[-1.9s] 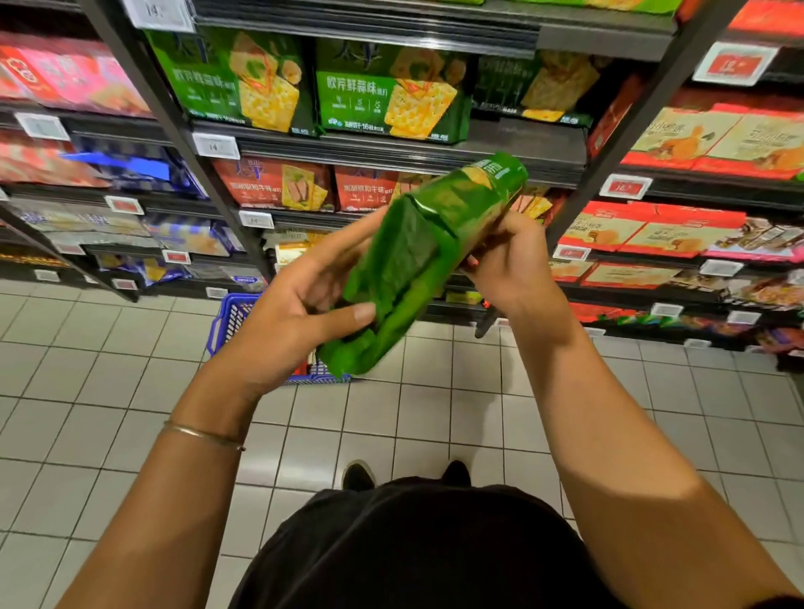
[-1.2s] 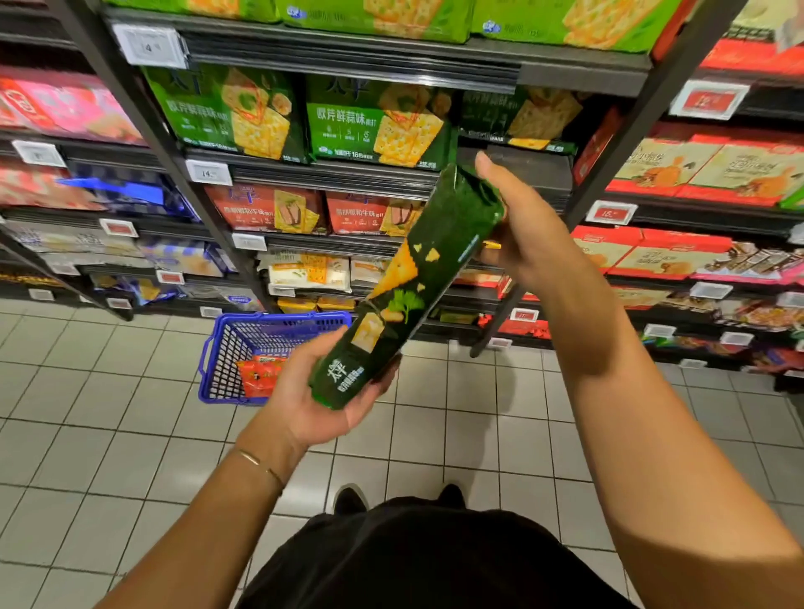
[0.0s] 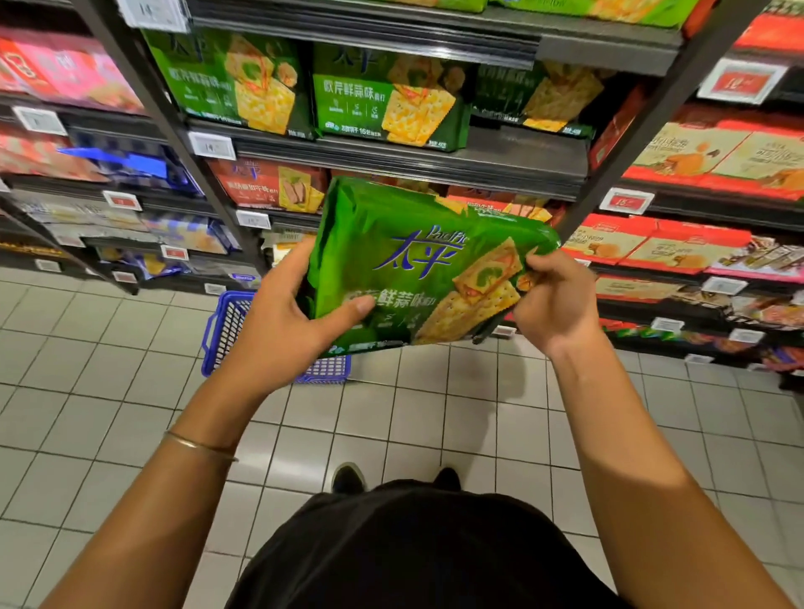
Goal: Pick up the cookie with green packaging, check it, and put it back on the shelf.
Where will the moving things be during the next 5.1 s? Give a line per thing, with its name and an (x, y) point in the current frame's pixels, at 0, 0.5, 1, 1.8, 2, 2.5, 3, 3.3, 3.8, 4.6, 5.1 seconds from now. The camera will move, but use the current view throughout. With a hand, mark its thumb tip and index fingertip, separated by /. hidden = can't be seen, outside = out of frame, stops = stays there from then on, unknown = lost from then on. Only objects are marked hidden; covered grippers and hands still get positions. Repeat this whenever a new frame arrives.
dark green cracker pack: (427, 270) (428, 279) (449, 257) (423, 283) (393, 268) (422, 249) (448, 235) (441, 225) (495, 192) (529, 294) (554, 240)
left hand: (370, 300)/(356, 247) (349, 292)/(354, 243) (442, 271)/(422, 222) (304, 252)/(356, 268) (282, 248)/(354, 273) (335, 276)/(383, 273) (330, 218)/(358, 193) (358, 239)/(365, 187) (460, 172)/(456, 126) (511, 366)/(526, 257) (515, 302)/(526, 232)
right hand: (520, 266)/(510, 244) (519, 295)/(522, 234) (495, 291)/(465, 276) (523, 283)/(497, 284) (551, 223)/(530, 247) (564, 175)/(522, 185) (564, 206)/(529, 204) (543, 228)/(512, 207) (488, 246)/(452, 254) (535, 234)/(519, 239) (595, 208)/(579, 189)

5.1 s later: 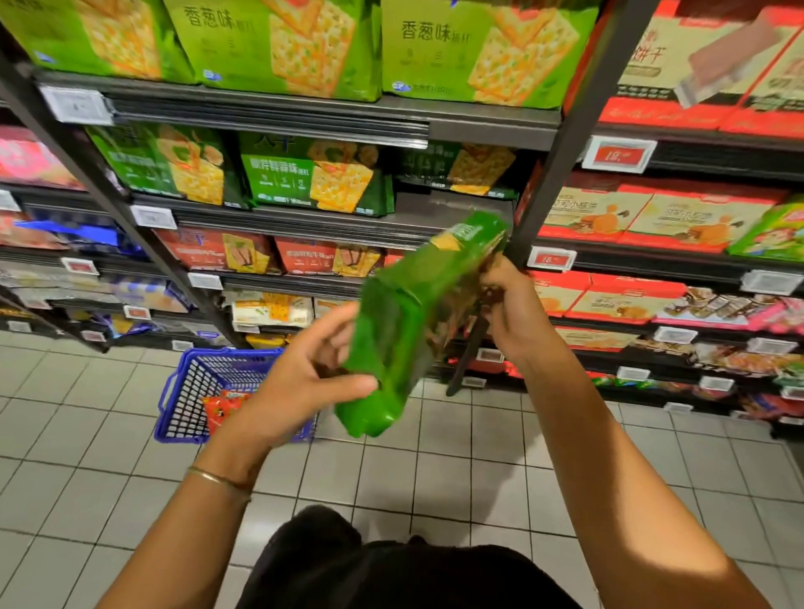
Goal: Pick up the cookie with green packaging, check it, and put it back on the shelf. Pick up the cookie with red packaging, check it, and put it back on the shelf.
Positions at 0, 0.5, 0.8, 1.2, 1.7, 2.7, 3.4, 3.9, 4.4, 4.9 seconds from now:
dark green cracker pack: (421, 314) (415, 262) (444, 228) (460, 199) (459, 183) (462, 174) (461, 184) stops
red and cream cocoa cookie box: (593, 210) (593, 210) (593, 210) (593, 210) (593, 210) (593, 210) (593, 210) (597, 210) (600, 215) (622, 222)
left hand: (379, 379)/(384, 309) (351, 259)/(358, 267) (389, 229)/(390, 224) (403, 197)/(396, 199) (398, 180)/(389, 176) (400, 171)/(398, 171) (577, 248)/(577, 240) (574, 220)/(580, 230) (598, 201)/(601, 212) (593, 216)/(595, 230)
right hand: (477, 277)/(466, 258) (487, 241)/(481, 226) (487, 228)/(513, 205) (480, 206)/(530, 194) (478, 205)/(520, 176) (489, 203)/(499, 192) (614, 212)/(624, 205) (625, 219)/(635, 187) (614, 198)/(628, 202) (650, 203)/(688, 178)

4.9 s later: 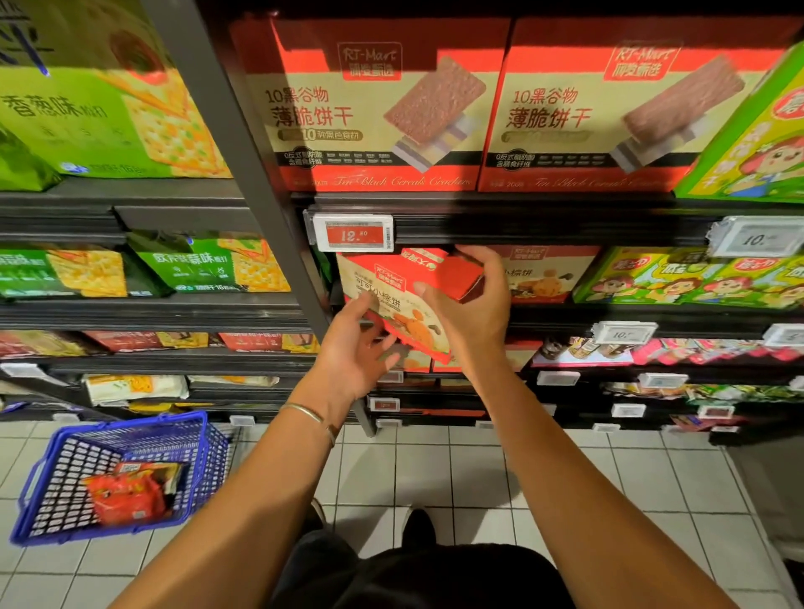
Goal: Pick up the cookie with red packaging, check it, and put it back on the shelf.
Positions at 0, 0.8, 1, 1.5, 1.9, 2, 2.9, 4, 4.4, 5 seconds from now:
red and cream cocoa cookie box: (408, 299) (370, 356) (282, 414) hidden hidden hidden hidden hidden hidden hidden
left hand: (374, 294)/(386, 306) (240, 300)/(317, 317) (90, 349)/(201, 383) unknown
right hand: (416, 284)/(457, 249) (510, 287)/(472, 255) (445, 343)/(380, 266) unknown

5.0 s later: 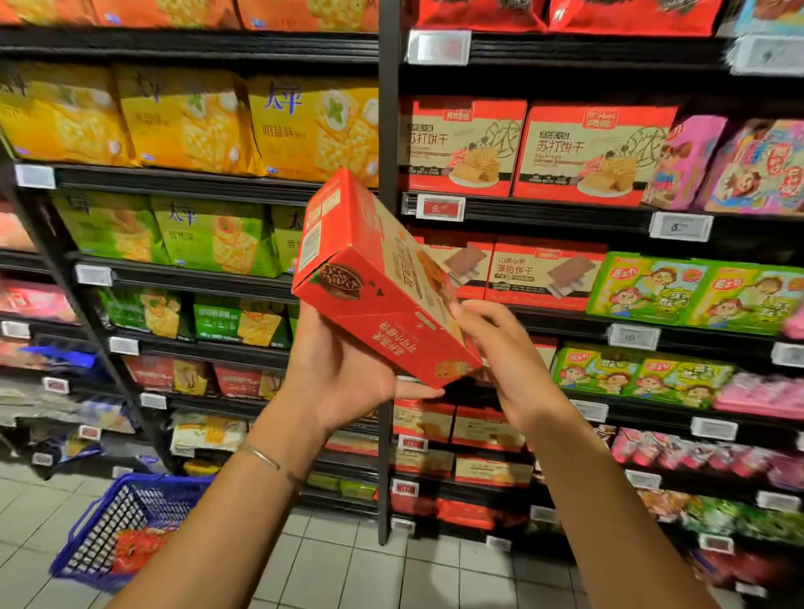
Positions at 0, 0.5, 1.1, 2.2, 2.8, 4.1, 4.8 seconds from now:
red and cream cocoa cookie box: (383, 283) (428, 326) (428, 369) (486, 391) (469, 400) (429, 347) (431, 348)
red and cream cocoa cookie box: (543, 352) (543, 352) (543, 352) (543, 352) (543, 352) (543, 352) (509, 350)
left hand: (339, 261)/(423, 282) (387, 328)/(358, 309) (377, 396)/(370, 353) (471, 359)/(495, 362) (446, 386)/(435, 396) (439, 333)/(447, 334) (447, 337)/(445, 344)
right hand: (450, 302)/(448, 303) (490, 307)/(467, 310) (491, 385)/(469, 349) (514, 398)/(474, 419) (497, 391)/(516, 396) (451, 360)/(465, 343) (494, 352)/(499, 352)

